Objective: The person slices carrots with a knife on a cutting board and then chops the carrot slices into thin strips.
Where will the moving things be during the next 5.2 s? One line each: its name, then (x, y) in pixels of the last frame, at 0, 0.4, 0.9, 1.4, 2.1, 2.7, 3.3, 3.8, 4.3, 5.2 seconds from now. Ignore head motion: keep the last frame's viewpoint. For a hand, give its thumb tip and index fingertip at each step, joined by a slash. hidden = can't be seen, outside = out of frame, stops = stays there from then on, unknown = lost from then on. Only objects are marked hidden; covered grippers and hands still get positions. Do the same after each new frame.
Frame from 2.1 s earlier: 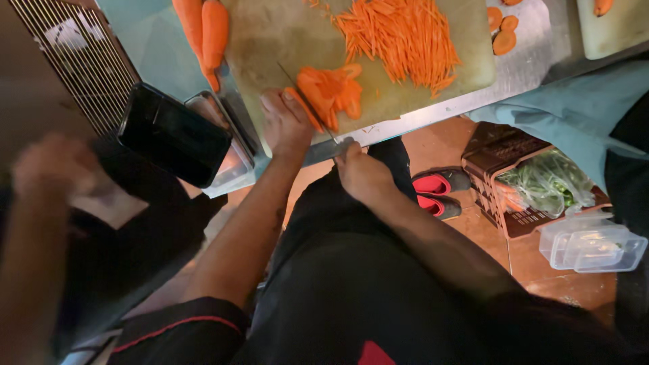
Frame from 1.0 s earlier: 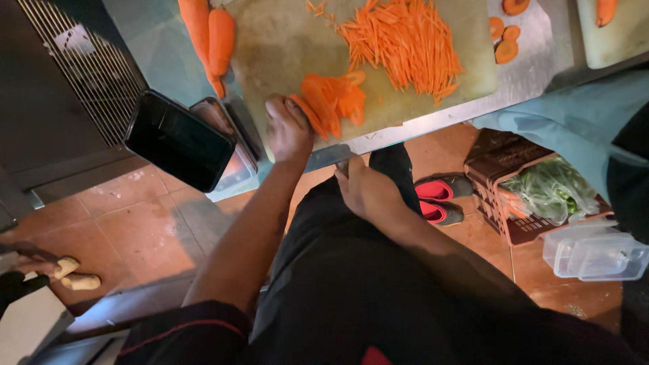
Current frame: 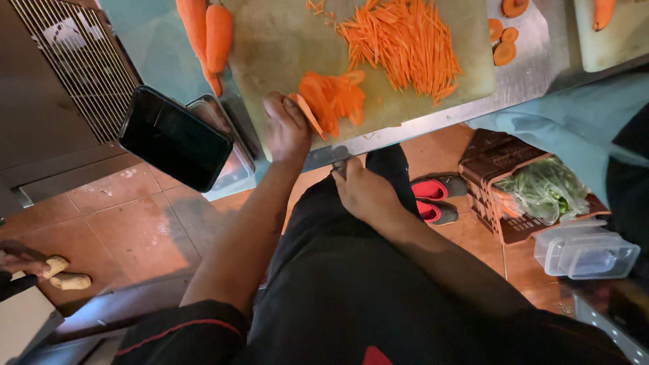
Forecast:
long kitchen knife: (324, 144) (324, 139) (324, 140) (325, 141) (326, 143) (316, 120) (327, 142) (325, 137) (327, 143) (319, 112)
left hand: (289, 97)/(284, 98) (291, 97)/(285, 97) (291, 98)/(285, 96) (293, 101)/(287, 99) (289, 98)/(284, 95) (289, 99)/(281, 94) (288, 98)/(283, 93) (289, 98)/(285, 92) (288, 97)/(285, 92) (311, 100)/(288, 99)
right hand: (336, 177)/(352, 169) (335, 173)/(351, 165) (333, 170)/(350, 166) (335, 172)/(351, 171) (338, 175)/(353, 168) (337, 158)/(352, 157) (344, 179)/(360, 177) (337, 174)/(353, 169) (343, 178)/(362, 169) (338, 154)/(343, 167)

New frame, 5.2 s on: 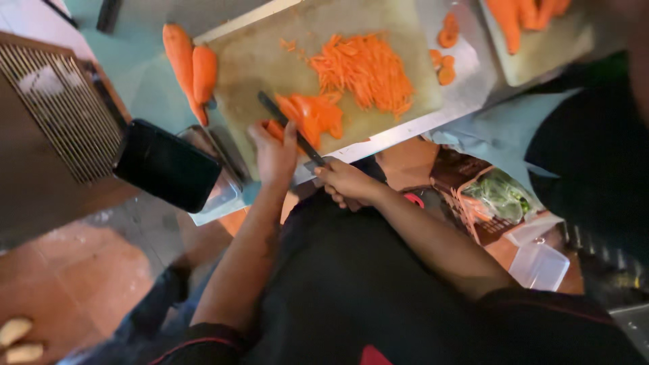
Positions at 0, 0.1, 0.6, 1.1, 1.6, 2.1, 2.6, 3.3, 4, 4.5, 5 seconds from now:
long kitchen knife: (296, 135) (305, 136) (381, 130) (524, 139) outside (354, 70) (371, 111) (427, 107) (397, 120) (379, 68) (319, 101)
carrot chunk: (276, 131) (276, 135) (276, 141) (342, 155) (425, 172) (309, 215) (285, 192) (292, 206) (300, 211) (298, 194) (263, 181)
left hand: (287, 126)/(267, 127) (286, 131)/(267, 125) (277, 138)/(269, 129) (448, 175)/(455, 164) (428, 160)/(439, 143) (297, 190)/(300, 188) (286, 166)/(281, 161) (296, 180)/(291, 178) (304, 186)/(299, 187) (301, 178)/(285, 174) (256, 170)/(263, 163)
right hand: (316, 170)/(321, 182) (324, 168)/(333, 182) (381, 170)/(379, 187) (524, 264)/(526, 255) (643, 222)/(628, 235) (452, 145)/(445, 105) (434, 201)/(426, 187) (445, 213)/(478, 232) (428, 244)/(453, 234) (445, 166)/(418, 170) (354, 156)/(353, 144)

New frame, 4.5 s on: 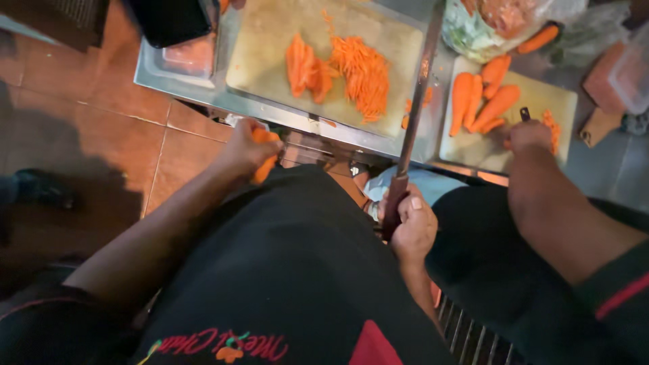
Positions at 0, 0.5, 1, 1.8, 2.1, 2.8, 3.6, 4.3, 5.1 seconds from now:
long kitchen knife: (417, 106) (343, 97) (304, 84) (268, 60) (268, 56) (272, 49) (266, 53) (263, 51) (260, 57)
carrot chunk: (265, 154) (245, 120) (263, 79) (253, 42) (257, 45) (263, 49) (261, 52) (260, 51) (258, 58)
left hand: (281, 143)/(263, 130) (250, 105)/(256, 105) (259, 88)/(273, 79) (264, 68)/(256, 43) (254, 61)/(258, 47) (263, 68)/(261, 47) (266, 70)/(260, 48) (263, 73)/(258, 49) (260, 74)/(257, 54)
right hand: (414, 198)/(388, 192) (340, 155)/(342, 147) (308, 137)/(308, 134) (275, 107)/(280, 111) (275, 106)/(285, 107) (277, 97)/(290, 94) (277, 99)/(292, 97) (273, 100)/(287, 102) (268, 101)/(281, 106)

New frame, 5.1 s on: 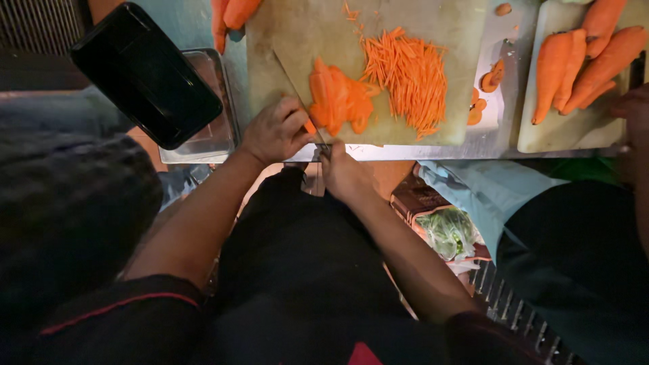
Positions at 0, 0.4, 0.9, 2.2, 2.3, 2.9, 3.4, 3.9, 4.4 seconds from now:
long kitchen knife: (306, 109) (307, 111) (308, 119) (311, 125) (310, 123) (308, 117) (318, 137) (300, 113) (316, 135)
right hand: (324, 160)/(338, 156) (319, 169)/(337, 162) (322, 171)/(337, 166) (326, 182)/(340, 178) (329, 186)/(343, 182) (326, 177)/(339, 173) (332, 192)/(343, 189) (316, 167)/(329, 161) (331, 191)/(343, 187)

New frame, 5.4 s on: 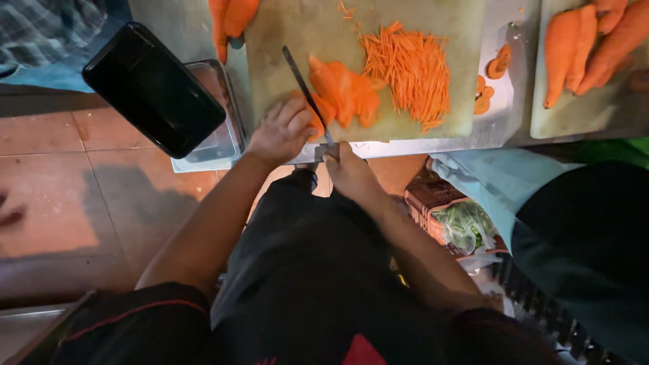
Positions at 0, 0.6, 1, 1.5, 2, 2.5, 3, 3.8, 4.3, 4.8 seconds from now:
long kitchen knife: (311, 102) (315, 116) (315, 118) (305, 112) (326, 137) (320, 137) (313, 126) (301, 111) (334, 143) (336, 147)
carrot chunk: (310, 122) (302, 107) (305, 108) (301, 111) (307, 113) (306, 115) (304, 112) (307, 120) stops
left hand: (312, 133)/(309, 116) (310, 123)/(308, 110) (306, 121)/(306, 113) (304, 121)/(303, 112) (303, 121)/(304, 113) (303, 121)/(303, 112) (302, 120)/(302, 113) (302, 120)/(302, 114) (307, 121)/(309, 112) (307, 127)/(308, 118)
right hand: (326, 158)/(335, 151) (337, 166)/(351, 156) (339, 171)/(351, 162) (333, 163)/(348, 158) (351, 187)/(364, 185) (336, 171)/(348, 165) (336, 172)/(346, 164) (326, 160)/(337, 159) (354, 194)/(366, 189) (358, 198)/(372, 193)

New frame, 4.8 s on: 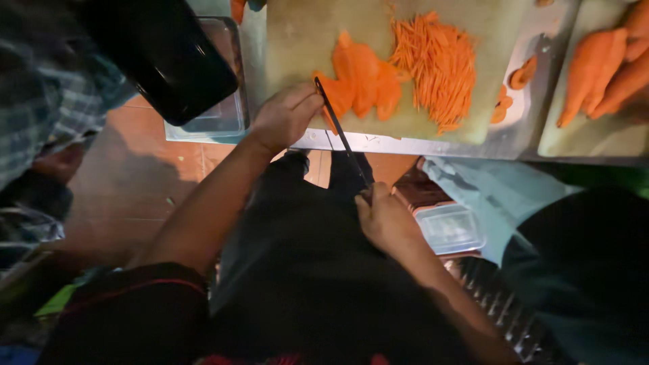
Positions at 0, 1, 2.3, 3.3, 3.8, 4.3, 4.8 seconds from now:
long kitchen knife: (344, 140) (323, 107) (335, 124) (378, 96) (433, 148) (437, 137) (434, 139)
carrot chunk: (320, 104) (318, 104) (322, 105) (329, 87) (326, 76) hidden hidden
pile of flat carrot slices: (359, 80) (359, 80) (359, 80) (359, 80) (359, 80) (340, 68) (325, 73)
left hand: (318, 112)/(321, 103) (315, 114)/(320, 103) (314, 114)/(321, 104) (327, 106)/(323, 78) (327, 86)/(314, 78) (339, 104)/(321, 47) (364, 107)/(363, 45)
right hand: (358, 198)/(372, 195) (330, 162)/(347, 159) (345, 181)/(359, 179) (369, 165)/(382, 166) (414, 204)/(426, 181) (421, 195)/(427, 196) (421, 201)/(426, 189)

